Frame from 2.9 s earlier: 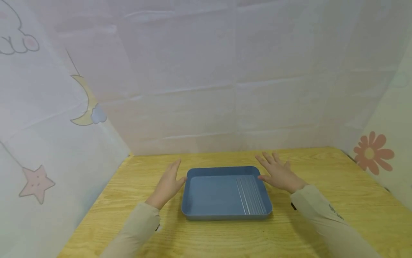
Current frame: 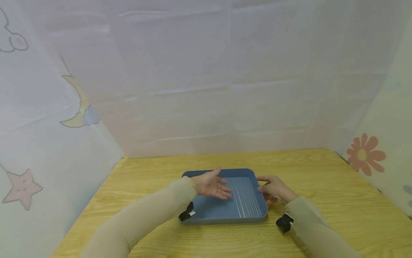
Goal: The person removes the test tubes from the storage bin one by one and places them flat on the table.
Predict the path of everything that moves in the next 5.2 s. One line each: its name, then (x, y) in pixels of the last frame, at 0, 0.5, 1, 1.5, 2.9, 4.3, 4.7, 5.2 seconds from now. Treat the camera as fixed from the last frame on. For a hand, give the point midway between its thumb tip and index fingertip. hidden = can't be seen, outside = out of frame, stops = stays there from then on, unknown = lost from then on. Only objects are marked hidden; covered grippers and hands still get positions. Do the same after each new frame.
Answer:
clear glass test tube: (236, 199) (236, 199) (236, 199) (235, 199) (233, 194) (214, 194) (207, 195) (198, 196)

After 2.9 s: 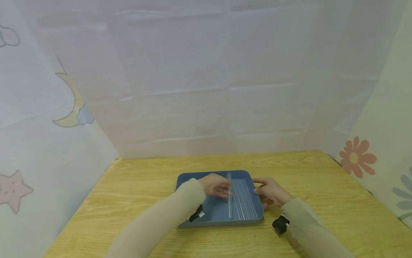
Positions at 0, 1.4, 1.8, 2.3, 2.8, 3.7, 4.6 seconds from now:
clear glass test tube: (230, 196) (211, 195) (204, 196) (195, 198) (188, 198) (176, 198) (166, 197)
left hand: (236, 185) (218, 181) (212, 183) (203, 183) (196, 183) (184, 184) (175, 184)

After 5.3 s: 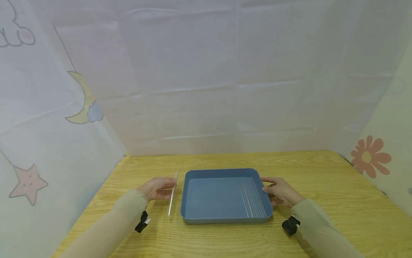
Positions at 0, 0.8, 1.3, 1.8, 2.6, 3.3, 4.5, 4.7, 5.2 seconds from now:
clear glass test tube: (173, 194) (175, 196) (176, 197) (176, 197) (181, 199) (181, 199) (181, 199) (181, 199) hidden
left hand: (181, 182) (182, 186) (183, 186) (183, 186) (181, 185) (177, 185) (197, 185) (203, 185) (211, 185)

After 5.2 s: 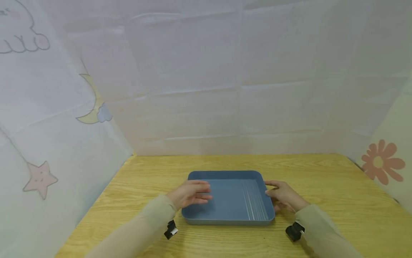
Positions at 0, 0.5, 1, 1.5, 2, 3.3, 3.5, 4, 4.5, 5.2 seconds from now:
clear glass test tube: (247, 201) (247, 201) (247, 201) (247, 201) (247, 201) (247, 201) (247, 201) (248, 200) (245, 198) (238, 192)
left hand: (212, 186) (223, 189) (231, 191) (235, 189) (237, 188) (250, 192) (250, 191) (252, 191) (251, 190) (243, 177)

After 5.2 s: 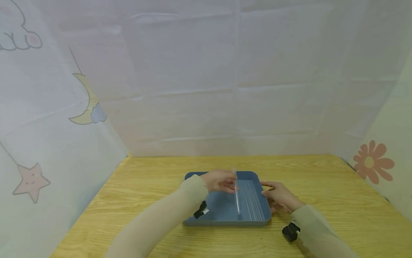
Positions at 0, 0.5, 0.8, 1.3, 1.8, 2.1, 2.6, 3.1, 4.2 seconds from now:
clear glass test tube: (236, 192) (231, 193) (228, 194) (217, 197) (207, 198) (200, 198) (193, 198) (187, 199) (170, 197)
left hand: (241, 177) (235, 177) (232, 178) (222, 179) (214, 182) (207, 183) (201, 182) (195, 182) (178, 180)

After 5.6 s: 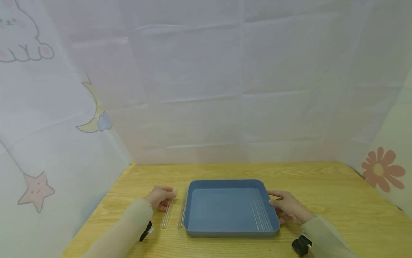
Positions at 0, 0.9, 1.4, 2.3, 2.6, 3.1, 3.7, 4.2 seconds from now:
left hand: (178, 194) (176, 193) (173, 188) (198, 187) (211, 192) (220, 194) (231, 196) (240, 196)

